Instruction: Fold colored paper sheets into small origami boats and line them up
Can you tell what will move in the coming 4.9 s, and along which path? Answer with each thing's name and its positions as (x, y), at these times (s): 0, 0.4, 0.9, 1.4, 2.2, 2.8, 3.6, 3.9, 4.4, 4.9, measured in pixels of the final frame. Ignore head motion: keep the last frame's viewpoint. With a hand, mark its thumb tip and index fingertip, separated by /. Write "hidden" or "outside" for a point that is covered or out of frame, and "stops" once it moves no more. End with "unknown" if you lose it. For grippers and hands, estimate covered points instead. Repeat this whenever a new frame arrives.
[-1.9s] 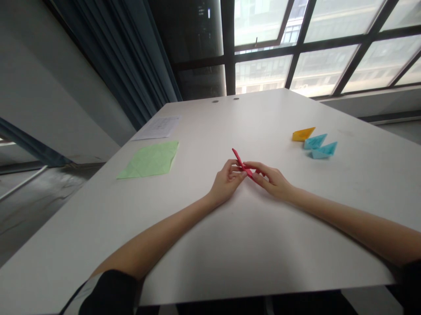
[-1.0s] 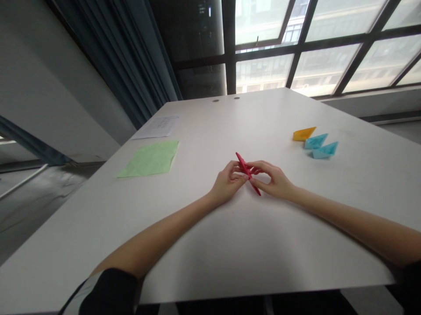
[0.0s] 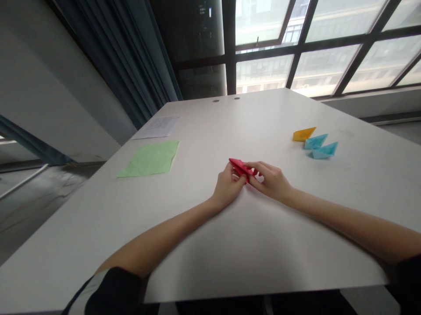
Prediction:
red origami paper: (242, 169) (242, 172) (244, 174) (245, 174) (253, 173) (257, 175) (258, 176) (257, 181) (258, 183) (258, 177)
left hand: (244, 176)/(242, 167) (242, 177)/(243, 172) (242, 179)/(243, 175) (241, 179)/(242, 175) (245, 171)/(243, 168) (247, 174)/(248, 165) (249, 178)/(251, 166) (248, 177)/(252, 168) (248, 179)/(256, 168) (249, 172)/(249, 158)
right hand: (253, 176)/(244, 168) (254, 174)/(246, 171) (250, 178)/(241, 170) (251, 176)/(243, 169) (253, 170)/(249, 163) (253, 173)/(250, 165) (251, 174)/(252, 158) (249, 180)/(249, 159) (248, 182)/(247, 161) (256, 171)/(252, 160)

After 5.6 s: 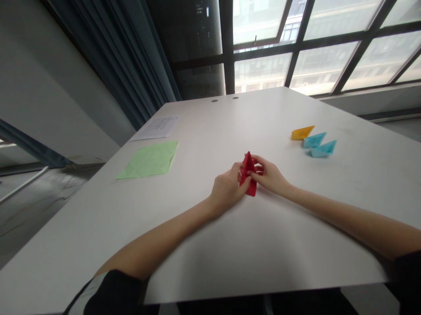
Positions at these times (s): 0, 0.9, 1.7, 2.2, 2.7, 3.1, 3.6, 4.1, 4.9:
left hand: (250, 180)/(246, 168) (237, 170)/(240, 166) (238, 184)/(245, 181) (246, 185)/(245, 170) (251, 189)/(245, 169) (250, 188)/(245, 168) (241, 184)/(244, 177) (241, 183)/(243, 182) (237, 178)/(241, 176)
right hand: (250, 174)/(244, 158) (254, 168)/(250, 163) (257, 182)/(251, 180) (253, 181)/(247, 180) (253, 179)/(250, 179) (257, 178)/(249, 180) (260, 176)/(250, 178) (259, 183)/(252, 181) (257, 178)/(252, 176)

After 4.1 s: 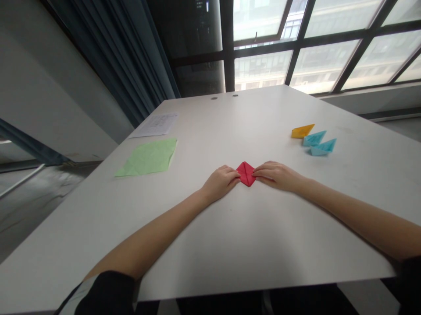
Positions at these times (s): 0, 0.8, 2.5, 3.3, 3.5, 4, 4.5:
red origami paper: (246, 173) (246, 174) (249, 174) (252, 172) (251, 172) (246, 163) (247, 172)
left hand: (240, 180)/(242, 179) (237, 175)/(241, 173) (233, 180)/(241, 178) (239, 177)/(245, 170) (241, 175)/(244, 173) (234, 164)/(235, 163) (235, 172)/(236, 172)

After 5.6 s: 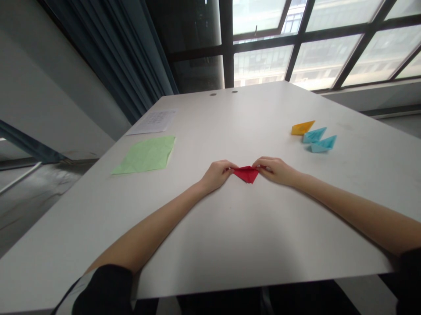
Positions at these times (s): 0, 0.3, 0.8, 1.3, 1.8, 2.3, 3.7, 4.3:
left hand: (232, 171)/(239, 169) (232, 172)/(240, 172) (236, 176)/(238, 177) (242, 181)/(246, 178) (241, 184)/(248, 176) (240, 178)/(243, 177) (240, 169)/(245, 162) (237, 176)/(246, 174)
right hand: (259, 169)/(252, 170) (258, 174)/(253, 173) (259, 175)/(252, 177) (262, 177)/(250, 177) (262, 176)/(254, 175) (255, 174)/(255, 170) (255, 165)/(249, 160) (259, 174)/(247, 171)

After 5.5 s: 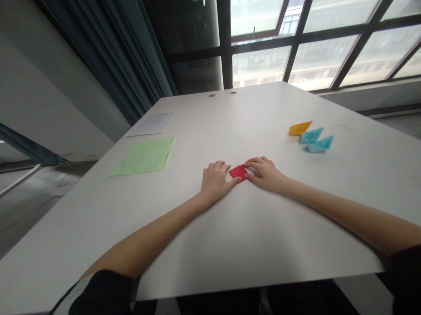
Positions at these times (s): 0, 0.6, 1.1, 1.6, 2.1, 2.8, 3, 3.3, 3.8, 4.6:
left hand: (240, 179)/(232, 169) (236, 174)/(236, 172) (241, 176)/(241, 171) (240, 170)/(241, 169) (239, 168)/(238, 167) (241, 172)/(241, 172) (240, 171)/(240, 171) (241, 174)/(242, 172) (241, 175)/(243, 172) (235, 163)/(234, 160)

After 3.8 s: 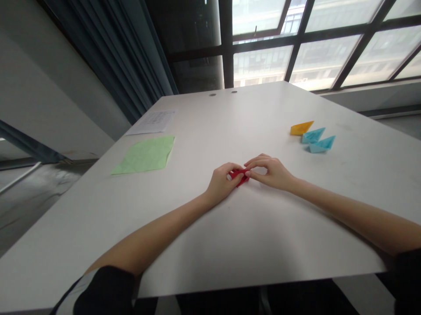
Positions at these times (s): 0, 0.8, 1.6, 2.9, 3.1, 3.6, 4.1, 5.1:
red origami paper: (241, 177) (243, 171) (245, 163) (248, 170) (249, 170) (251, 173) (251, 173) (243, 169)
left hand: (242, 174)/(244, 171) (236, 162)/(235, 159) (242, 168)/(238, 157) (248, 174)/(244, 167) (249, 173)/(245, 171) (250, 175)/(246, 178) (250, 172)/(244, 178) (241, 165)/(237, 170)
right hand: (248, 173)/(245, 173) (251, 167)/(249, 168) (250, 162)/(247, 163) (249, 165)/(247, 158) (249, 165)/(249, 160) (247, 167)/(250, 169) (252, 161)/(251, 166) (244, 178)/(246, 161)

